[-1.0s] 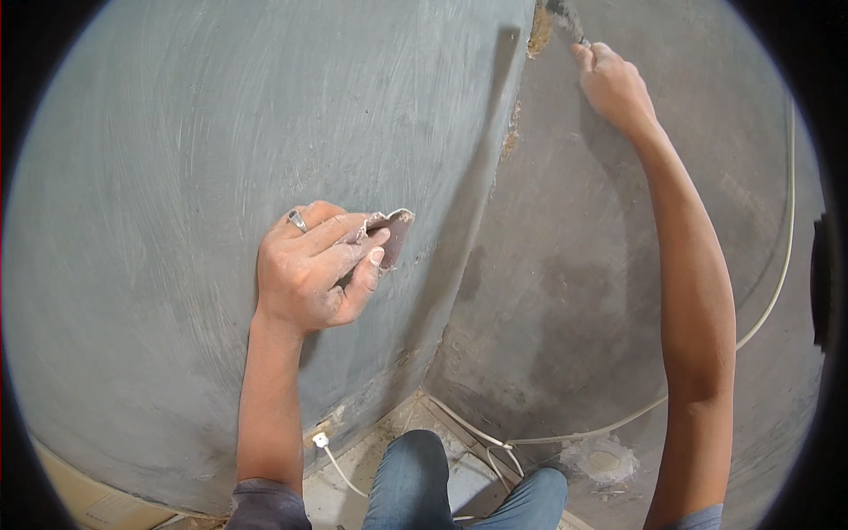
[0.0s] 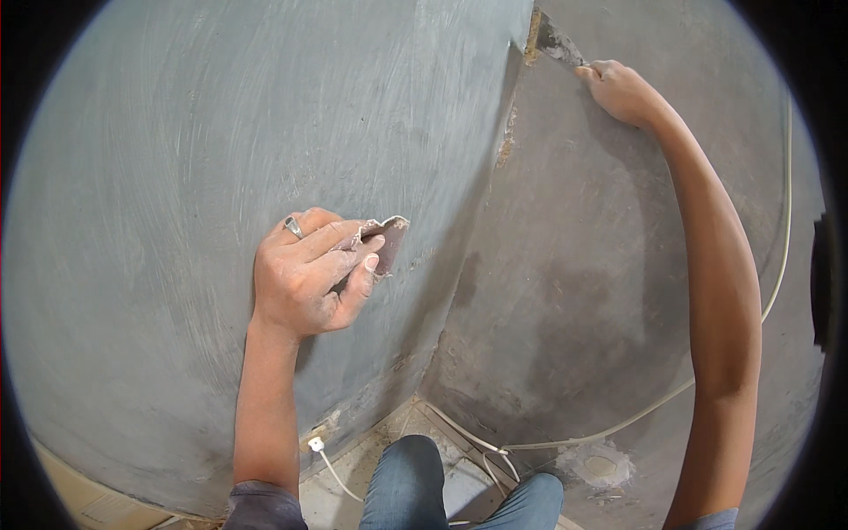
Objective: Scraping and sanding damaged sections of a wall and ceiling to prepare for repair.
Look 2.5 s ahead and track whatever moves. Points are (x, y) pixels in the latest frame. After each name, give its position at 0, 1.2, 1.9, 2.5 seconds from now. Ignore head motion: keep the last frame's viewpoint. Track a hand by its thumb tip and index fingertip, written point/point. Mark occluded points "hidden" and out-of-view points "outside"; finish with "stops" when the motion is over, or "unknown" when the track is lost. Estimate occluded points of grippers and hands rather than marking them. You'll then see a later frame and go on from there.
metal scraper: (567, 53) (593, 43) (574, 25) (592, 19)
right hand: (584, 54)/(595, 62) (601, 52)/(613, 65) (590, 56)/(594, 63) (598, 53)/(607, 67)

